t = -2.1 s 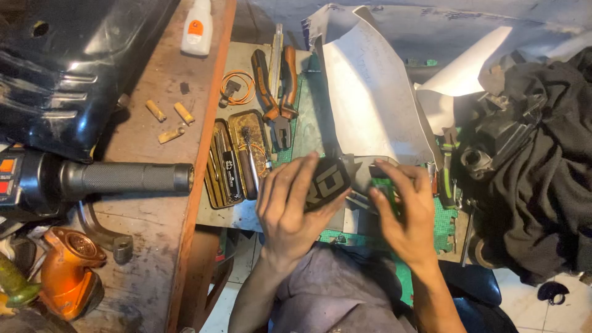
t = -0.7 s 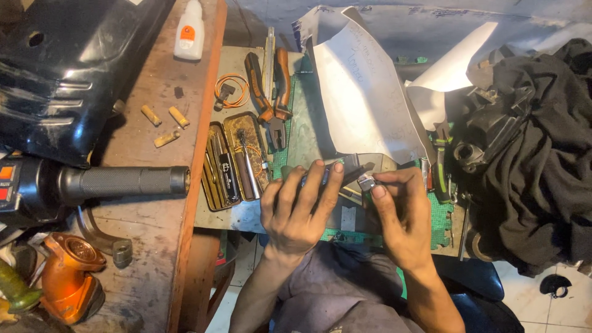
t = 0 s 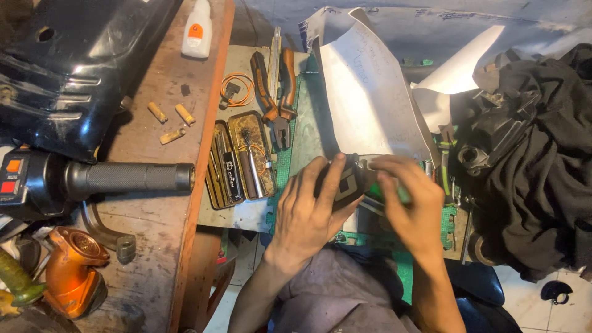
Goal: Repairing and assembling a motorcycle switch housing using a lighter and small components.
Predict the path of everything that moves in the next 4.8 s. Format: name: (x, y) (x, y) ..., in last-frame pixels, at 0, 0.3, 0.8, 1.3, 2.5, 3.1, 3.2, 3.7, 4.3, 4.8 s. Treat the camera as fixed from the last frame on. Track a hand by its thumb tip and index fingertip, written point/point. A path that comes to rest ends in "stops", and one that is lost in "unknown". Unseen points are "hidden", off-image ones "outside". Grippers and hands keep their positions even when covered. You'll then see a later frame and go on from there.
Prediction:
black plastic cover with PRO lettering: (339, 183) (355, 189) (359, 214) (359, 213) (353, 217) (362, 226) (361, 222) (342, 213) (351, 202) (357, 209)
left hand: (358, 202)/(340, 156) (358, 206)/(352, 163) (374, 226)/(353, 181) (381, 238)/(372, 224) (369, 242)/(344, 214) (377, 258)/(367, 228) (376, 254)/(378, 230) (366, 234)/(340, 199) (369, 227)/(353, 189) (360, 233)/(357, 177)
right hand: (381, 175)/(377, 161) (375, 180)/(383, 180) (378, 203)/(380, 211) (380, 211)/(382, 223) (376, 220)/(377, 218) (386, 228)/(389, 225) (384, 229)/(387, 224) (381, 220)/(362, 205) (374, 206)/(362, 192) (369, 216)/(370, 210)

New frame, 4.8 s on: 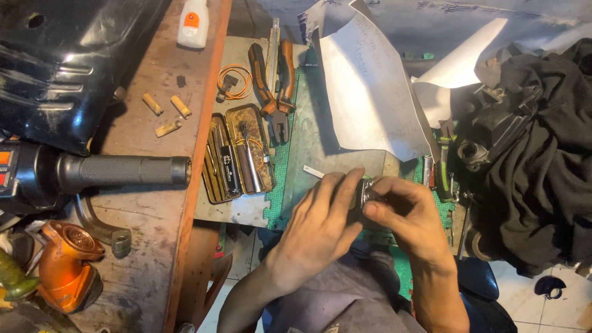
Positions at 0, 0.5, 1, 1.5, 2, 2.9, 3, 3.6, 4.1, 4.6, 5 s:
black plastic cover with PRO lettering: (357, 202) (358, 211) (362, 220) (360, 219) (351, 224) (359, 194) (359, 194) (355, 194) (296, 173) (324, 173) (328, 170)
green disposable lighter: (372, 180) (372, 180) (372, 180) (372, 180) (372, 180) (372, 180) (372, 180) (372, 180) (372, 180) (383, 177) (374, 200)
left hand: (360, 226)/(357, 169) (354, 224)/(359, 184) (379, 249)/(360, 190) (371, 228)/(355, 186) (362, 222)/(351, 190) (372, 200)/(351, 167) (354, 209)/(349, 164) (373, 215)/(361, 156) (324, 184)/(300, 140) (351, 189)/(322, 135) (349, 175)/(315, 131)
right hand: (369, 209)/(370, 203) (371, 219)/(359, 206) (380, 228)/(365, 206) (374, 224)/(371, 221) (399, 212)/(394, 199) (358, 209)/(365, 179) (363, 210)/(368, 182) (371, 212)/(368, 196) (384, 197)/(392, 182) (382, 182)/(386, 162) (386, 204)/(378, 183)

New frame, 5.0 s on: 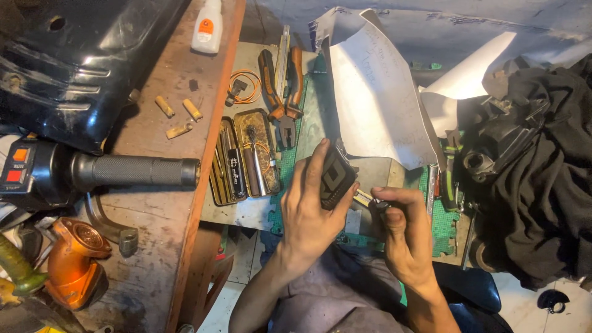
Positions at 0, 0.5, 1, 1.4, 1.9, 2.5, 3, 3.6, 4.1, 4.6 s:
black plastic cover with PRO lettering: (335, 178) (337, 177) (343, 181) (345, 181) (343, 180) (355, 191) (357, 200) (359, 202) (357, 210) (362, 221)
green disposable lighter: (383, 210) (376, 227) (380, 215) (374, 211) (410, 196) (413, 193) (398, 203) (395, 217) (422, 210) (419, 211)
left hand: (355, 184)/(324, 139) (351, 184)/(325, 140) (351, 190)/(332, 149) (352, 188)/(335, 152) (351, 191)/(331, 144) (367, 204)/(351, 154) (364, 215)/(356, 166) (362, 212)/(363, 176) (360, 223)/(362, 183) (394, 243)/(358, 194)
right hand: (391, 213)/(383, 192) (392, 220)/(371, 202) (394, 201)/(392, 199) (387, 192)/(385, 193) (373, 191)/(371, 175) (384, 188)/(382, 186) (370, 203)/(370, 200) (365, 216)/(364, 211) (400, 210)/(397, 205) (393, 207)/(394, 197)

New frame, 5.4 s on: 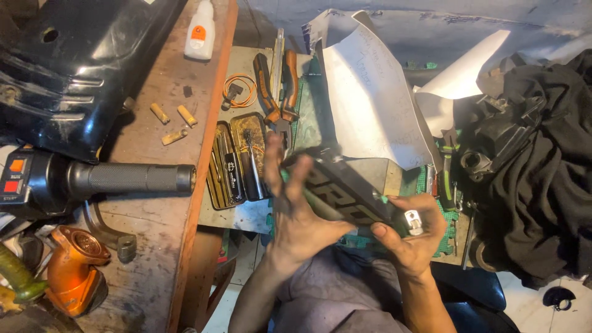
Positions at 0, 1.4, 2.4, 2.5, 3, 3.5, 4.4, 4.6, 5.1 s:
black plastic cover with PRO lettering: (340, 190) (329, 192) (332, 187) (333, 187) (338, 190) (335, 187) (351, 203) (357, 195) (355, 202)
green disposable lighter: (410, 222) (394, 205) (384, 217) (379, 218) (381, 203) (371, 211) (387, 210) (387, 209) (395, 201)
left hand: (375, 209)/(299, 161) (323, 182)/(325, 151) (320, 187)/(315, 143) (322, 185)/(317, 145) (334, 200)/(333, 152) (333, 198)/(329, 151) (334, 186)/(356, 156) (338, 193)/(352, 159) (335, 195)/(352, 161)
right hand: (379, 227)/(398, 204) (376, 206)/(383, 185) (396, 207)/(389, 190) (386, 205)/(378, 184) (388, 189)/(385, 182) (376, 200)/(375, 194) (353, 220)/(382, 155) (351, 216)/(377, 157) (365, 212)/(379, 152)

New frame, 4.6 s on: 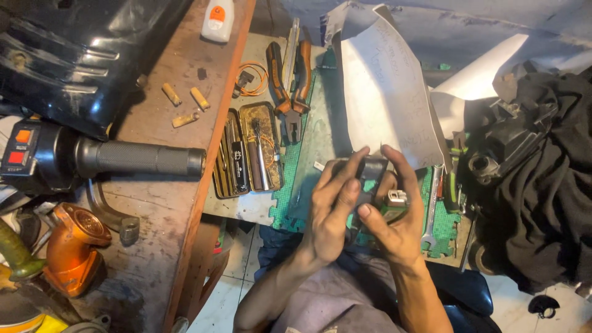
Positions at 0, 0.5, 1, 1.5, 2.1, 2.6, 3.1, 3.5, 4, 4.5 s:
black plastic cover with PRO lettering: (367, 187) (366, 193) (364, 188) (363, 187) (367, 184) (350, 195) (347, 199) (342, 200) (345, 188) (350, 180)
green disposable lighter: (396, 203) (405, 195) (395, 198) (397, 190) (402, 182) (436, 203) (460, 199) (435, 197) (411, 190) (424, 192)
left hand: (351, 183)/(364, 150) (349, 184)/(365, 152) (346, 189)/(357, 155) (349, 189)/(354, 155) (353, 190)/(357, 154) (343, 191)/(362, 168) (320, 183)/(357, 156) (307, 179)/(357, 146) (361, 202)/(354, 159) (356, 204)/(352, 172)
right hand: (359, 208)/(388, 151) (376, 204)/(390, 145) (361, 200)/(382, 147) (371, 196)/(383, 145) (375, 185)/(391, 136) (406, 198)/(415, 174) (437, 190)/(438, 182) (417, 195)/(430, 179) (405, 200)/(413, 174) (415, 195)/(417, 177)

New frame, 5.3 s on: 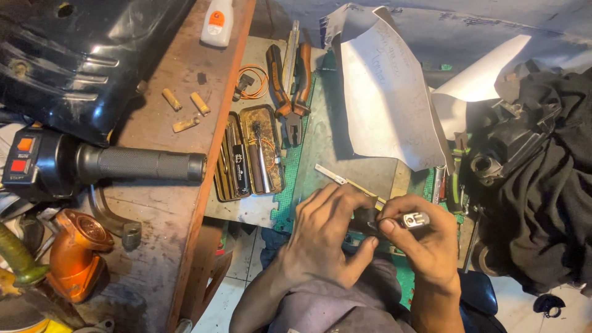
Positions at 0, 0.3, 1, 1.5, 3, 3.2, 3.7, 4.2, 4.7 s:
black plastic cover with PRO lettering: (364, 220) (370, 199) (339, 172) (311, 157) (314, 163) (321, 162) (330, 163) (344, 178) (346, 215)
green disposable lighter: (413, 221) (442, 211) (418, 201) (388, 208) (389, 209) (389, 213) (399, 195) (426, 198) (405, 209)
left hand: (372, 239)/(366, 202) (386, 219)/(345, 189) (341, 178)/(343, 155) (325, 167)/(312, 139) (338, 167)/(329, 139) (314, 156)/(335, 145) (331, 145)/(344, 147) (379, 227)/(357, 202) (375, 235)/(365, 213)
right hand: (386, 225)/(387, 217) (418, 208)/(417, 200) (389, 210)/(404, 185) (396, 210)/(401, 204) (357, 200)/(368, 192) (357, 200)/(367, 198) (365, 183)/(375, 185) (390, 193)/(397, 190) (375, 210)/(375, 208)

